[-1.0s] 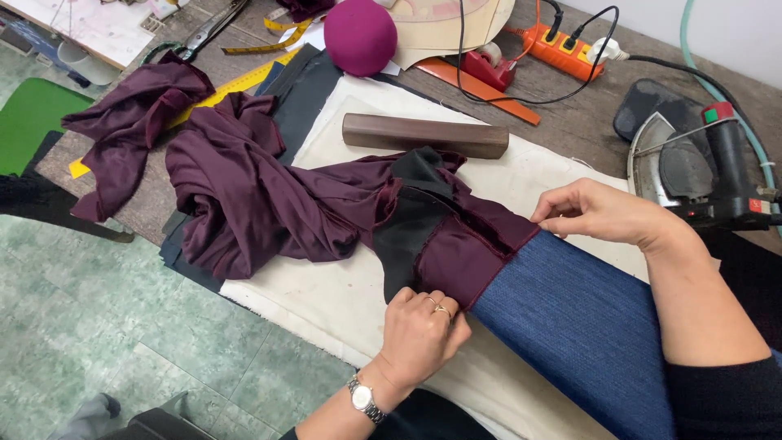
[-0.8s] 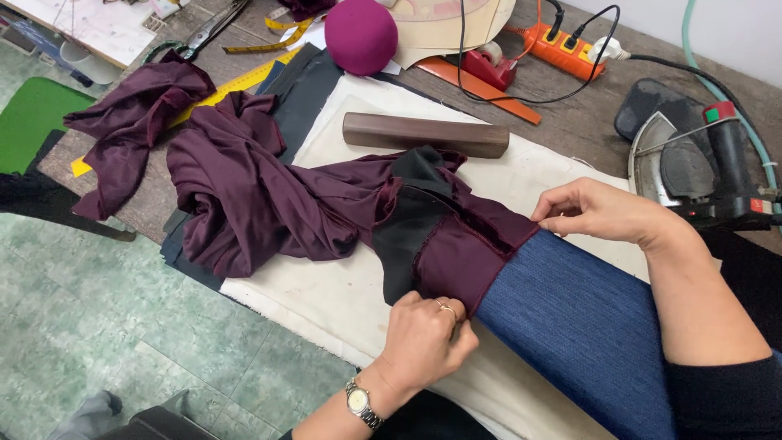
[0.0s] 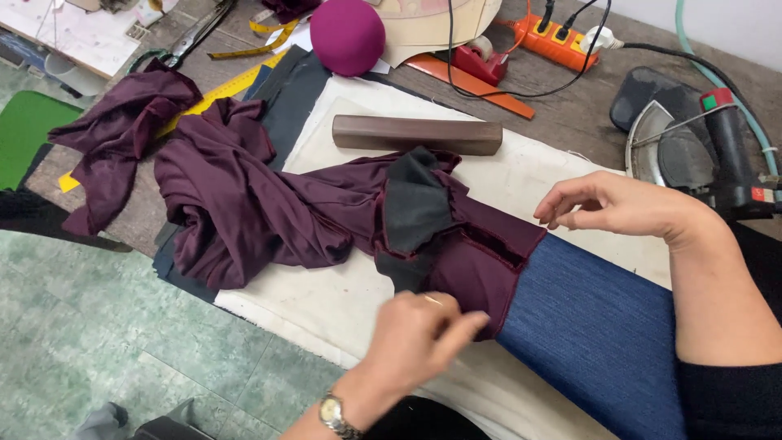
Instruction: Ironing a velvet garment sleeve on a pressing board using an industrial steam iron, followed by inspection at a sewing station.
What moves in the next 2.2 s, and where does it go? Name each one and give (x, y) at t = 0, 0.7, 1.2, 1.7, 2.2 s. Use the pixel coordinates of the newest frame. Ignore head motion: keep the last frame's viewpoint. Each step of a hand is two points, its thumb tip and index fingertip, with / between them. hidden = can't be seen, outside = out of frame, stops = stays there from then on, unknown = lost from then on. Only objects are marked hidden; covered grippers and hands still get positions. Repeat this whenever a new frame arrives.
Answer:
burgundy velvet garment with black lining: (348, 208) (345, 191) (340, 192) (341, 189) (346, 189)
left hand: (480, 316)/(441, 338) (414, 214)/(389, 212) (406, 198)/(397, 200) (408, 196)/(396, 199) (444, 218)/(449, 215)
right hand: (560, 222)/(537, 223) (490, 236)/(477, 179) (489, 249)/(474, 192) (488, 248)/(474, 195) (504, 259)/(479, 191)

